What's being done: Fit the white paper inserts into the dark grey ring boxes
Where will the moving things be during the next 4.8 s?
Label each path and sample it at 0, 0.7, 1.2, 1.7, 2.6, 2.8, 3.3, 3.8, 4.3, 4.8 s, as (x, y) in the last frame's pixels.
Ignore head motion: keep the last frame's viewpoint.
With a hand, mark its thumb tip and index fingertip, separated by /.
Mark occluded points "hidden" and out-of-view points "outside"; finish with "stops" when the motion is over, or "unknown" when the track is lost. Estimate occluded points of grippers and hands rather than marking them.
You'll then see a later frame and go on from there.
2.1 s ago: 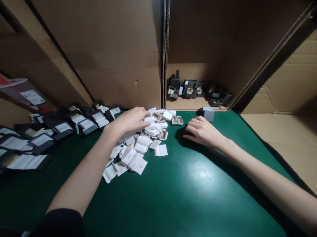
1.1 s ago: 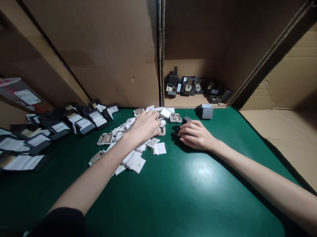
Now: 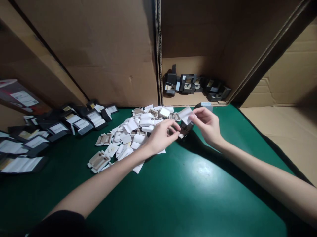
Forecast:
dark grey ring box: (186, 128) (182, 129) (181, 129) (181, 128) (181, 126) stops
white paper insert: (185, 115) (185, 132) (183, 132) (181, 130) (182, 131) (182, 131) (182, 131) (180, 131) (178, 128) (179, 128)
left hand: (179, 132)/(179, 131) (175, 139)/(174, 141) (175, 141)/(175, 142) (176, 140)/(175, 142) (176, 140)/(175, 141) (176, 140)/(175, 141) (176, 140)/(176, 142) (176, 140)/(176, 140) (174, 141)/(172, 139) (175, 140)/(173, 139)
right hand: (191, 117)/(192, 116) (186, 125)/(186, 127) (184, 126)/(185, 130) (184, 129)/(181, 126) (188, 126)/(185, 128) (187, 127)/(184, 130) (187, 127)/(182, 129) (183, 129)/(182, 131) (186, 129)/(182, 131) (184, 133)/(181, 135)

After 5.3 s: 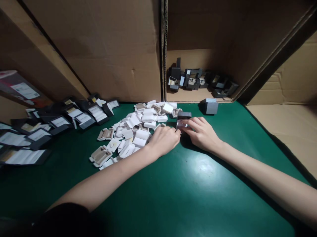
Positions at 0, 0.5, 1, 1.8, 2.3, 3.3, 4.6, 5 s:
left hand: (177, 135)/(175, 136) (177, 133)/(176, 137) (177, 135)/(176, 137) (174, 134)/(176, 136) (175, 133)/(177, 132) (169, 129)/(167, 126) (182, 128)/(180, 119) (177, 127)/(178, 125)
right hand: (188, 129)/(181, 129) (188, 129)/(184, 130) (188, 130)/(182, 130) (193, 131)/(183, 128) (192, 132)/(184, 129) (192, 131)/(183, 129) (186, 134)/(186, 120) (186, 132)/(185, 121)

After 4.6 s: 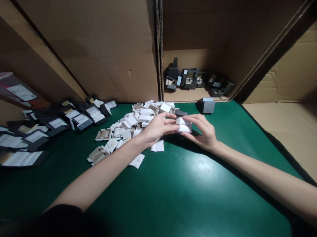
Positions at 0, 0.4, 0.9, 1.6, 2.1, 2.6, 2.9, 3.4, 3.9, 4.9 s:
left hand: (179, 127)/(177, 119) (174, 127)/(175, 124) (175, 136)/(177, 136) (176, 137)/(177, 137) (176, 136)/(176, 136) (176, 135)/(176, 136) (176, 136)/(176, 132) (175, 135)/(175, 132) stops
right hand: (183, 133)/(182, 119) (182, 131)/(181, 120) (188, 133)/(184, 126) (185, 135)/(183, 127) (183, 133)/(183, 127) (183, 133)/(183, 128) (182, 134)/(181, 126) (182, 134)/(178, 126) (183, 134)/(179, 125) (189, 130)/(182, 130)

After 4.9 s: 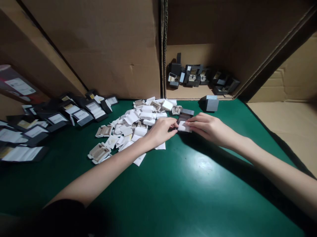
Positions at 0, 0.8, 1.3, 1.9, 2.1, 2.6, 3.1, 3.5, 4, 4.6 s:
dark grey ring box: (186, 118) (190, 119) (186, 126) (188, 124) (187, 123) (187, 124) (186, 124) (187, 120) stops
left hand: (176, 130)/(179, 130) (183, 131)/(181, 128) (181, 132)/(182, 130) (180, 134)/(181, 132) (179, 133)/(182, 128) (180, 133)/(180, 133) (181, 134)/(181, 135) (182, 135)/(182, 132) (186, 137)/(189, 132) (188, 142)/(189, 133)
right hand: (191, 128)/(184, 128) (190, 129)/(183, 129) (190, 129)/(187, 130) (188, 132)/(188, 133) (187, 132)/(188, 134) (188, 132)/(188, 135) (188, 135)/(189, 137) (192, 129)/(190, 129) (194, 126)/(188, 125) (197, 128)/(188, 130)

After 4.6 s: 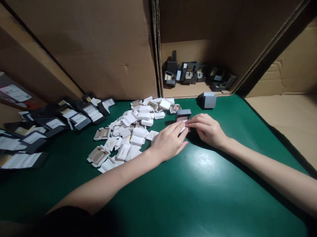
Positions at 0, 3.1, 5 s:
right hand: (195, 126)/(186, 128) (186, 131)/(180, 128) (186, 131)/(179, 124)

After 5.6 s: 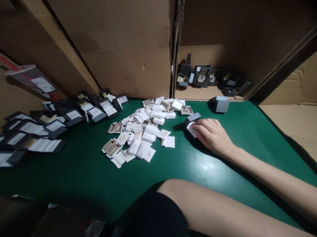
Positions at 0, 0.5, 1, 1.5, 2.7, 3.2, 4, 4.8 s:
dark grey ring box: (192, 122) (196, 120) (199, 119) (200, 120) (198, 121) (198, 121) (211, 127) (212, 122)
white paper insert: (192, 130) (193, 128) (195, 127) (197, 128) (196, 129) (197, 127) (209, 135) hidden
white paper insert: (168, 142) (168, 142) hidden hidden hidden hidden hidden (176, 128)
right hand: (197, 131)/(192, 128) (194, 130)/(192, 125) (200, 128)/(193, 123) (200, 129)/(198, 128) (201, 132)/(194, 127) (202, 134)/(194, 132) (169, 145)/(166, 140) (186, 131)/(182, 126)

